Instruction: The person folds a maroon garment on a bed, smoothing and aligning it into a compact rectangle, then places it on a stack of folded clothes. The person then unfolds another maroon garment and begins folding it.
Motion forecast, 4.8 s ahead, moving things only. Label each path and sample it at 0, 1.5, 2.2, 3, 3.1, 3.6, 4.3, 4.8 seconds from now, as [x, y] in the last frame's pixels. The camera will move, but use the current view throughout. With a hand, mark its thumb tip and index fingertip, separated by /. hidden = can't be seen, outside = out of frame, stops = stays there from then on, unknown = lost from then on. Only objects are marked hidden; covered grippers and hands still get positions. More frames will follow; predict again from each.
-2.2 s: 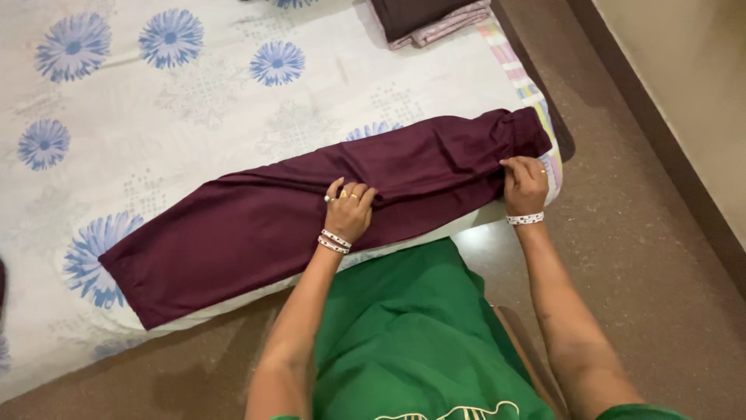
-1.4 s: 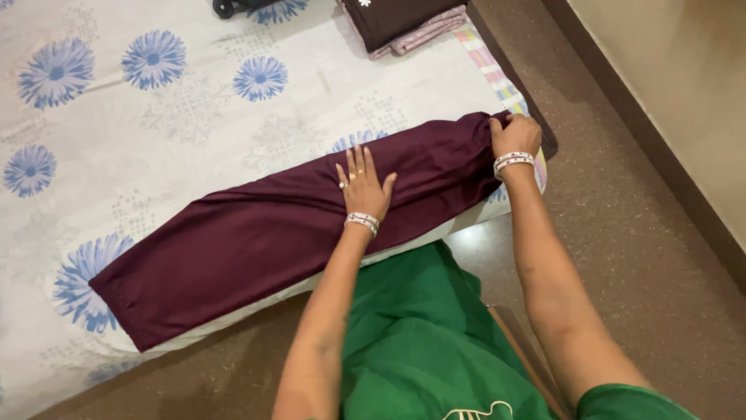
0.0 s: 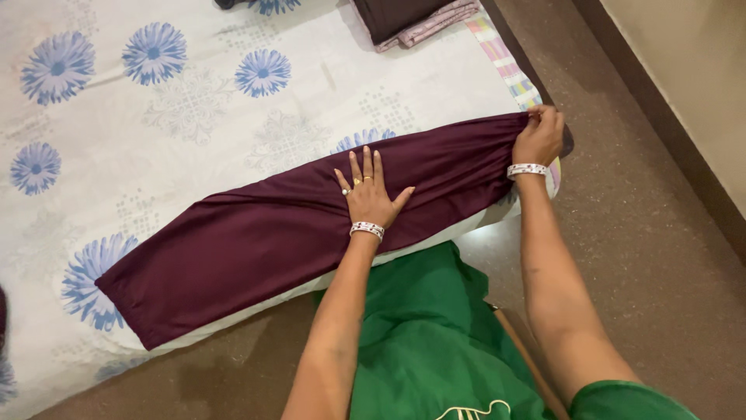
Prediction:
maroon trousers: [321, 219] [320, 219] [319, 224] [338, 223] [339, 225] [331, 224] [327, 225] [313, 224]
left hand: [412, 188]/[373, 151] [411, 189]/[374, 151] [378, 185]/[354, 155] [320, 178]/[282, 167] [309, 180]/[275, 167] [277, 182]/[235, 164] [309, 201]/[269, 181] [393, 181]/[372, 151]
right hand: [535, 114]/[535, 111] [472, 138]/[502, 107] [373, 182]/[374, 150] [373, 187]/[379, 158] [372, 187]/[377, 159] [371, 188]/[376, 161] [370, 184]/[374, 157] [375, 183]/[375, 152]

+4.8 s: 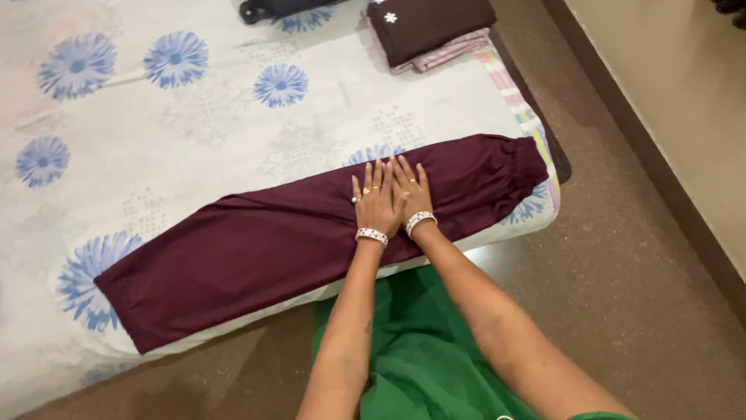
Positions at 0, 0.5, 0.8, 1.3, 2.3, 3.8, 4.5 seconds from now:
maroon trousers: [324, 231] [320, 232] [322, 231] [321, 231] [299, 250] [246, 261] [242, 257]
left hand: [406, 193]/[387, 163] [409, 191]/[389, 163] [410, 190]/[390, 163] [415, 194]/[389, 162] [371, 192]/[376, 178] [134, 277]/[137, 271] [143, 283]/[146, 284]
right hand: [386, 195]/[388, 165] [458, 155]/[477, 131] [503, 150]/[533, 132] [506, 153]/[533, 130] [416, 178]/[444, 146] [322, 233]/[331, 203] [299, 220]/[310, 205]

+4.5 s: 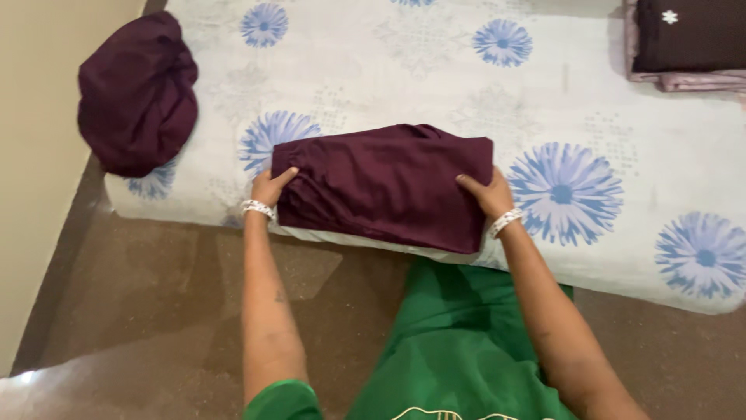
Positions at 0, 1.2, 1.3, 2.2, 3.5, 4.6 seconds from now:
maroon trousers: [385, 187] [570, 165] [569, 163] [579, 171] [594, 162] [579, 156]
left hand: [293, 170]/[290, 171] [458, 142]/[452, 148] [461, 164]/[453, 153] [454, 179]/[451, 153] [506, 133]/[498, 101] [516, 148]/[493, 110]
right hand: [461, 177]/[472, 168] [679, 198]/[677, 204] [676, 206]/[678, 201] [480, 174]/[481, 141] [507, 197]/[518, 165] [671, 117]/[680, 109]

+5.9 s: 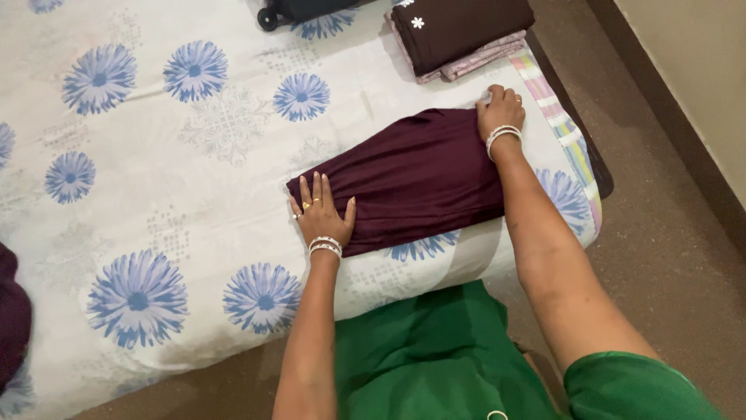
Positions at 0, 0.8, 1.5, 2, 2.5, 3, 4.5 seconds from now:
maroon trousers: [408, 181] [413, 181] [404, 193] [396, 197] [397, 199] [397, 199] [402, 196]
left hand: [351, 200]/[323, 177] [351, 201]/[321, 177] [368, 189]/[329, 166] [496, 115]/[479, 111] [503, 116]/[479, 121] [501, 119]/[488, 119] [514, 180]/[510, 141]
right hand: [478, 104]/[495, 87] [477, 170]/[508, 142] [471, 199]/[489, 169] [480, 202]/[491, 174] [480, 202]/[490, 174] [482, 201]/[491, 173] [489, 204]/[495, 178]

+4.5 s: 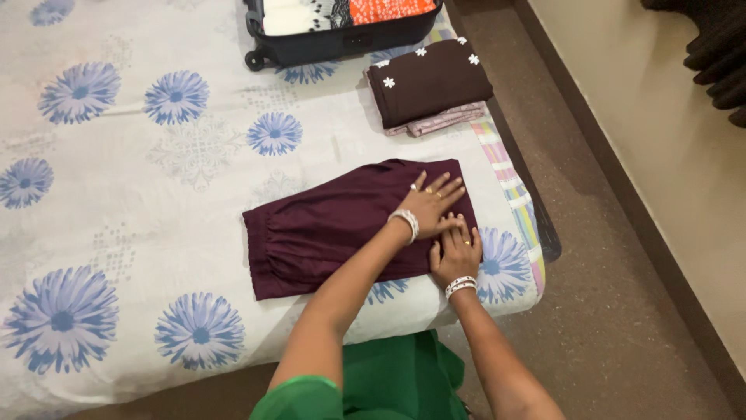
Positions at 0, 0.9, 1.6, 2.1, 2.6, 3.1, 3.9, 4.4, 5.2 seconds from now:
maroon trousers: [356, 226] [361, 226] [364, 228] [370, 228] [371, 231] [377, 230] [370, 225] stops
left hand: [462, 223]/[462, 186] [428, 216]/[407, 181] [431, 239]/[405, 201] [363, 243]/[332, 217] [307, 248]/[275, 227] [301, 248]/[278, 227] [296, 249]/[273, 226] [294, 250]/[271, 226] [367, 231]/[338, 201]
right hand: [437, 244]/[445, 219] [438, 244]/[444, 219] [439, 242]/[444, 219] [441, 244]/[444, 221] [441, 245]/[444, 223] [318, 240]/[326, 209] [408, 198]/[424, 168] [377, 234]/[393, 206] [384, 229]/[389, 208]

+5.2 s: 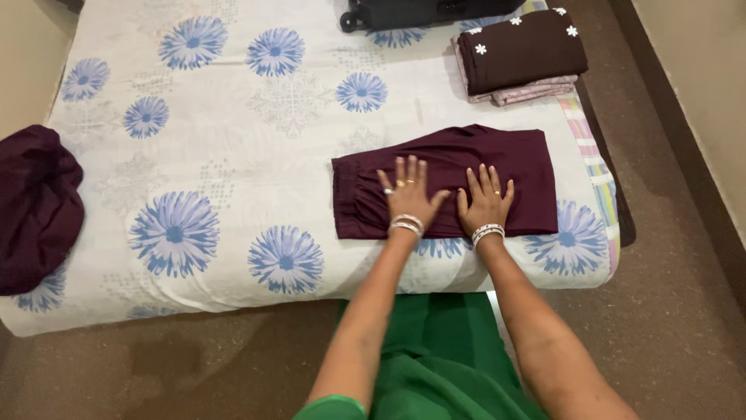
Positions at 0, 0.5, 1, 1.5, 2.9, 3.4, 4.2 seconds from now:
maroon trousers: [445, 184] [447, 184] [443, 183] [443, 184] [449, 186] [391, 189] [391, 181]
left hand: [446, 188]/[420, 157] [406, 176]/[368, 152] [486, 154]/[446, 129] [487, 132]/[443, 107] [440, 227]/[430, 202] [325, 174]/[347, 173] [343, 163]/[327, 152]
right hand: [462, 190]/[470, 169] [467, 190]/[480, 167] [522, 198]/[547, 182] [523, 198]/[545, 180] [534, 181]/[541, 185] [369, 231]/[354, 204] [369, 235]/[353, 214]

